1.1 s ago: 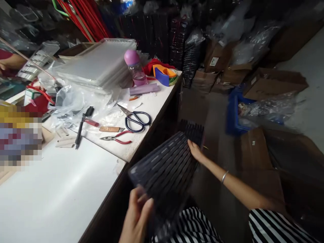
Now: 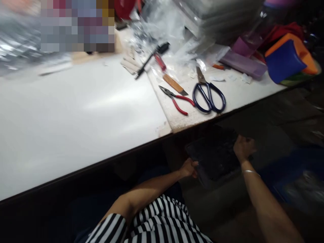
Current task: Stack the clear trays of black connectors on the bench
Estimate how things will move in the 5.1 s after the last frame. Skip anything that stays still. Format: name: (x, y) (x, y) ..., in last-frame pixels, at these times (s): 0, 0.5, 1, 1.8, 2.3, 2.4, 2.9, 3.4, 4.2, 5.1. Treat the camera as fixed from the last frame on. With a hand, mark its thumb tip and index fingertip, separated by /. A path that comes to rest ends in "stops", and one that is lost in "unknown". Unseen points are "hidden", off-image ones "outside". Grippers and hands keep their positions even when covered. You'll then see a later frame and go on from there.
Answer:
clear tray of black connectors: hidden hidden hidden hidden hidden outside (14, 158) outside outside outside
clear ribbed plastic tray lid: hidden hidden hidden hidden outside outside (73, 142) (69, 142) outside outside
left hand: (203, 164)/(203, 165) (115, 200)/(118, 201) unknown

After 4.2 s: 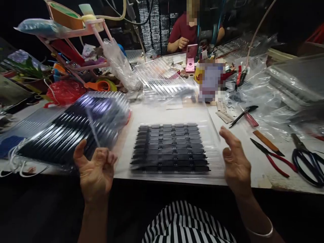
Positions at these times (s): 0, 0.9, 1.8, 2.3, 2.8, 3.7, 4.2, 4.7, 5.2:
clear tray of black connectors: (173, 149) (173, 152) (184, 177) (189, 176) (186, 167) (185, 162) (184, 161) (186, 160) (187, 158)
clear ribbed plastic tray lid: (104, 123) (81, 119) stops
left hand: (105, 152)/(89, 139) (131, 154)/(129, 144) (130, 181)/(132, 170) (130, 160)/(139, 157) unknown
right hand: (222, 148)/(220, 132) (218, 154)/(212, 143) (249, 191)/(242, 174) (267, 156)/(240, 149) (263, 146)/(230, 133) (234, 153)/(213, 143) (235, 153)/(216, 144) (232, 153)/(220, 139) (234, 144)/(221, 135)

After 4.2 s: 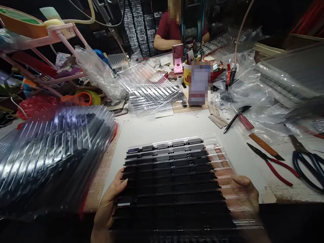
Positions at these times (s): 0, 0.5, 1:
clear tray of black connectors: (177, 186) (178, 186) (180, 179)
left hand: (128, 181)/(127, 163) (131, 176)/(129, 159) (125, 189)/(124, 166)
right hand: (234, 169)/(212, 158) (230, 171)/(215, 154) (231, 157)/(216, 147)

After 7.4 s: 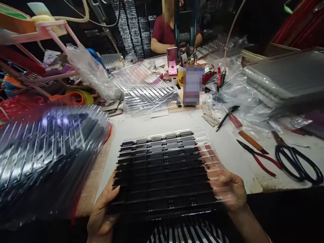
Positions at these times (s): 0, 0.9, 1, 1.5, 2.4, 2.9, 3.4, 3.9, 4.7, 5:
clear tray of black connectors: (167, 172) (168, 168) (168, 169) (163, 167) (167, 162) (167, 162) (164, 161) (164, 161) (166, 158) (167, 158)
left hand: (120, 190)/(116, 163) (122, 179)/(126, 163) (122, 179)/(124, 165) (114, 185)/(116, 164) (119, 181)/(120, 164) (120, 181)/(121, 163) (117, 186)/(118, 165) (118, 183)/(118, 164) (118, 181)/(118, 163) (120, 181)/(122, 162)
right hand: (222, 174)/(210, 144) (216, 155)/(203, 149) (217, 154)/(204, 149) (212, 154)/(200, 146) (214, 155)/(201, 149) (221, 155)/(204, 151) (216, 157)/(204, 151) (215, 156)/(202, 150) (218, 156)/(204, 150) (219, 156)/(206, 149)

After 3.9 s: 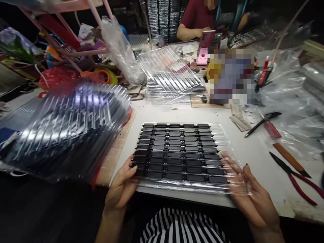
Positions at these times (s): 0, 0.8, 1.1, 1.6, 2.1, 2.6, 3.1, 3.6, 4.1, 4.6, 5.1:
clear tray of black connectors: (183, 155) (185, 152) (186, 153) (184, 151) (183, 149) (182, 148) (180, 146) (183, 148) (182, 147) (182, 147) (182, 144)
left hand: (137, 165)/(137, 147) (136, 163)/(136, 146) (139, 164)/(141, 146) (135, 164)/(135, 147) (129, 162)/(130, 147) (129, 161)/(130, 150) (126, 160)/(130, 146) (131, 162)/(135, 151) (129, 161)/(136, 151) (128, 160)/(136, 151) (128, 158)/(134, 147)
right hand: (241, 163)/(226, 153) (246, 164)/(228, 153) (248, 164)/(230, 153) (243, 164)/(225, 154) (242, 165)/(227, 153) (239, 164)/(225, 153) (239, 164)/(225, 153) (244, 165)/(227, 155) (244, 166)/(227, 156) (241, 166)/(226, 156) (244, 166)/(228, 157)

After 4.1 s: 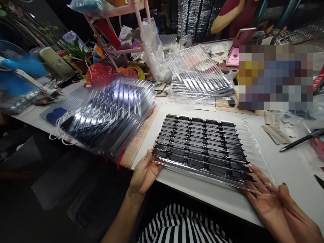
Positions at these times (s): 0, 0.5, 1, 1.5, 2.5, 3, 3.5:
clear tray of black connectors: (204, 147) (204, 146) (205, 143) (207, 146) (169, 156) (187, 153) (223, 161)
left hand: (151, 150)/(158, 142) (151, 149)/(158, 142) (150, 147)/(157, 139) (151, 147)/(158, 137) (151, 151)/(158, 152) (154, 150)/(163, 153) (154, 154)/(166, 158)
right hand: (276, 181)/(254, 167) (272, 181)/(254, 166) (278, 180)/(258, 166) (278, 180)/(262, 169) unknown

